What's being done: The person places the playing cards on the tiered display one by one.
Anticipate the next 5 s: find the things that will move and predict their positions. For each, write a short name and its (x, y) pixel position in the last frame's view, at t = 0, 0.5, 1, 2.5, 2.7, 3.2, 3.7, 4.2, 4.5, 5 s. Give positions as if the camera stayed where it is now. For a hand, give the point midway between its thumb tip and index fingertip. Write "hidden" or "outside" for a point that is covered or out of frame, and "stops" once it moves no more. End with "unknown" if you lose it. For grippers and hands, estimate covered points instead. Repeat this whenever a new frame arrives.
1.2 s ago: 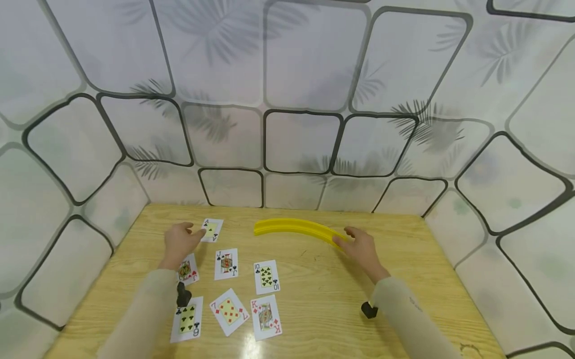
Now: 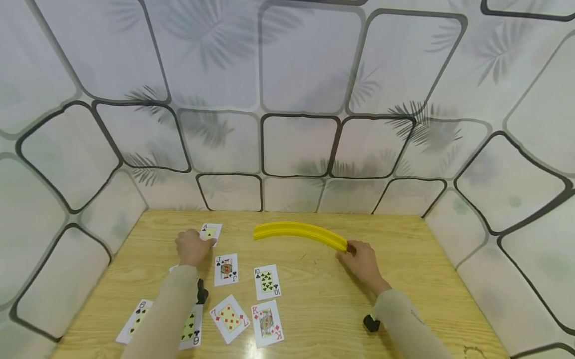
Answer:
ace of clubs playing card: (209, 234) (210, 234) (211, 234) (232, 218) (240, 217) (258, 221) (276, 219) (291, 219) (299, 220) (311, 221)
left hand: (207, 240) (210, 240) (208, 241) (225, 219) (234, 218) (251, 220) (268, 219) (283, 218) (291, 218) (302, 219)

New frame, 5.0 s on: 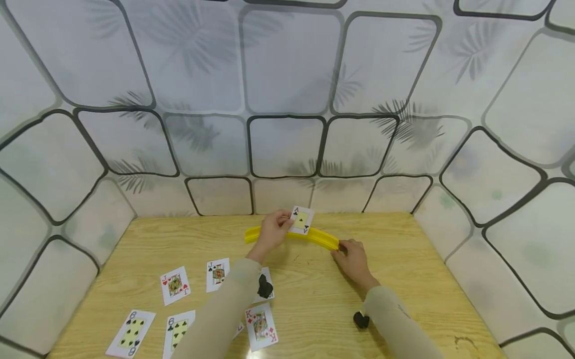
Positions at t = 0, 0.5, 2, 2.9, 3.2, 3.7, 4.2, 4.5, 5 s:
ace of clubs playing card: (301, 220) (310, 220) (328, 226) stops
left hand: (293, 219) (302, 218) (319, 223) (320, 226) (318, 228) (312, 222) (285, 220) (258, 229) (224, 248)

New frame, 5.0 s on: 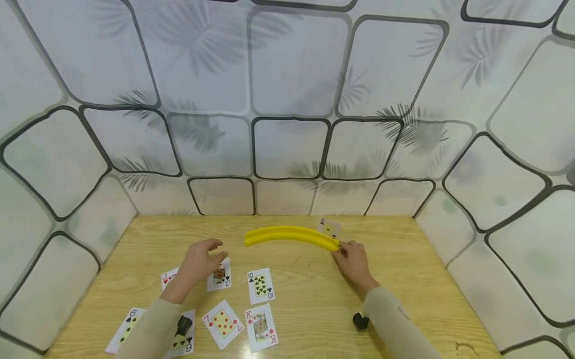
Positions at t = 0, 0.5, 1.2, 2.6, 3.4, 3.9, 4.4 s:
jack of clubs playing card: (219, 274) (219, 274) (219, 274) (225, 257) (258, 235) (277, 230) (296, 231)
left hand: (225, 248) (218, 265) (216, 273) (217, 247) (249, 228) (270, 223) (289, 224)

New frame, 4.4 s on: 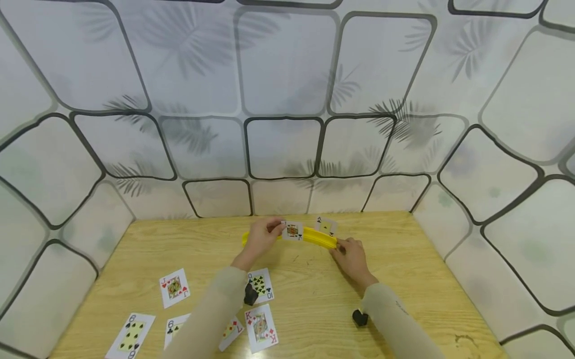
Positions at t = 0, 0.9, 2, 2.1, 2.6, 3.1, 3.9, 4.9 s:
jack of clubs playing card: (293, 230) (315, 233) (322, 235) stops
left hand: (286, 223) (309, 226) (317, 230) (317, 230) (318, 229) (305, 230) (246, 237) (250, 280)

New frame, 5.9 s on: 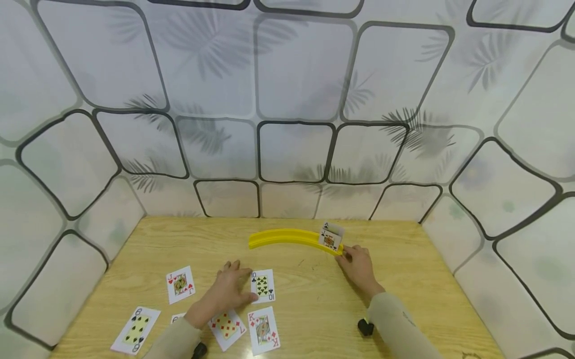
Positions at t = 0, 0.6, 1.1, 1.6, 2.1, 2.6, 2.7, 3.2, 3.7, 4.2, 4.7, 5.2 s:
ten of clubs playing card: (262, 286) (261, 285) (263, 283) (267, 277) (273, 268) (285, 257) (286, 255) (292, 242) (297, 234) (304, 229) (304, 223) (305, 223)
left hand: (255, 284) (256, 283) (256, 272) (261, 267) (266, 261) (278, 252) (279, 250) (283, 237) (290, 228) (296, 224) (296, 219) (298, 217)

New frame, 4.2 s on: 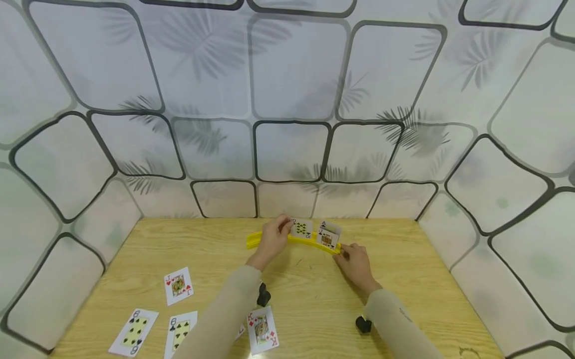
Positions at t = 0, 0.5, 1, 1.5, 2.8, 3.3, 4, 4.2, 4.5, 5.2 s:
left hand: (293, 224) (294, 218) (295, 216) (296, 218) (278, 221) (241, 232) (197, 256) (187, 264) (178, 274) (176, 283)

